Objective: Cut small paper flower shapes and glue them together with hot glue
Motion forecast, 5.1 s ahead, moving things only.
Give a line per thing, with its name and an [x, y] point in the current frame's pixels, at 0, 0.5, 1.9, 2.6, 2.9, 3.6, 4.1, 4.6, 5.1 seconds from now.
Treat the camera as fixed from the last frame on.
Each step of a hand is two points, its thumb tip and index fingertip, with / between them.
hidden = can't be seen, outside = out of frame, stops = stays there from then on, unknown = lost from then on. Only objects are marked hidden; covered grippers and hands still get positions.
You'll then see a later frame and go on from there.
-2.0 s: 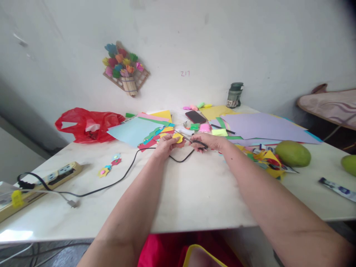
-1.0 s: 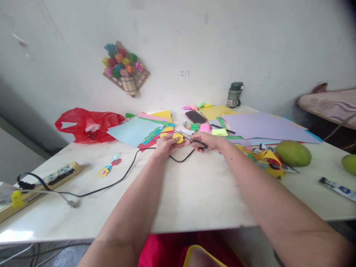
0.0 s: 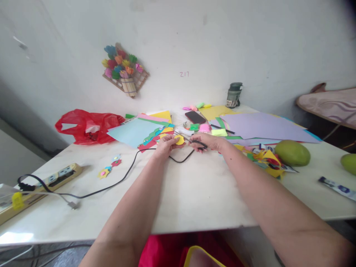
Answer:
black-handled scissors: [190, 140] [190, 140] [189, 140] [189, 140] [189, 140] [193, 133] [191, 129] stops
left hand: [180, 138]/[177, 141] [180, 138]/[177, 141] [181, 138]/[178, 141] [181, 138]/[179, 142] [182, 139]/[180, 142] [183, 139]/[180, 140] [185, 141]/[184, 142] [187, 141]/[182, 142] [185, 138]/[180, 139]
right hand: [190, 147]/[191, 147] [189, 146]/[189, 146] [188, 146]/[190, 147] [188, 145]/[191, 147] [188, 145]/[190, 147] [191, 142]/[193, 139] [188, 139]/[189, 133] stops

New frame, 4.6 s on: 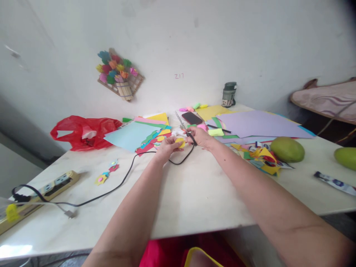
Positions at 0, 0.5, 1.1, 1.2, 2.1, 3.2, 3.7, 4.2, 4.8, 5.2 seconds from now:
black-handled scissors: [186, 131] [188, 130] [186, 130] [187, 131] [187, 140] stops
small yellow paper piece: [180, 142] [177, 140] [179, 139] [176, 138] [172, 136] stops
left hand: [184, 143]/[179, 144] [181, 140]/[177, 141] [182, 141]/[179, 141] [180, 140]/[178, 139] [176, 136]/[176, 138] stops
right hand: [185, 141]/[184, 134] [183, 140]/[186, 133] [182, 141]/[184, 134] [182, 141]/[184, 134] [185, 146]/[190, 148] stops

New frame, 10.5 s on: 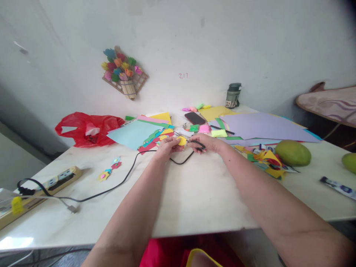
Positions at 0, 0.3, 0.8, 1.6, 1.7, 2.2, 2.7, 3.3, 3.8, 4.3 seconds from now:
black-handled scissors: [189, 140] [189, 140] [190, 140] [192, 129] [191, 129] [190, 129] [192, 133] [191, 138] stops
small yellow paper piece: [182, 141] [182, 141] [180, 141] [184, 142] [184, 142] [182, 139] [178, 135] [175, 134] [177, 135] [177, 136]
right hand: [188, 146]/[193, 148] [188, 145]/[193, 148] [189, 146]/[193, 147] [188, 139]/[189, 132] [188, 140]/[188, 132] [187, 140]/[187, 132] [189, 141]/[190, 138] [188, 145]/[195, 147] stops

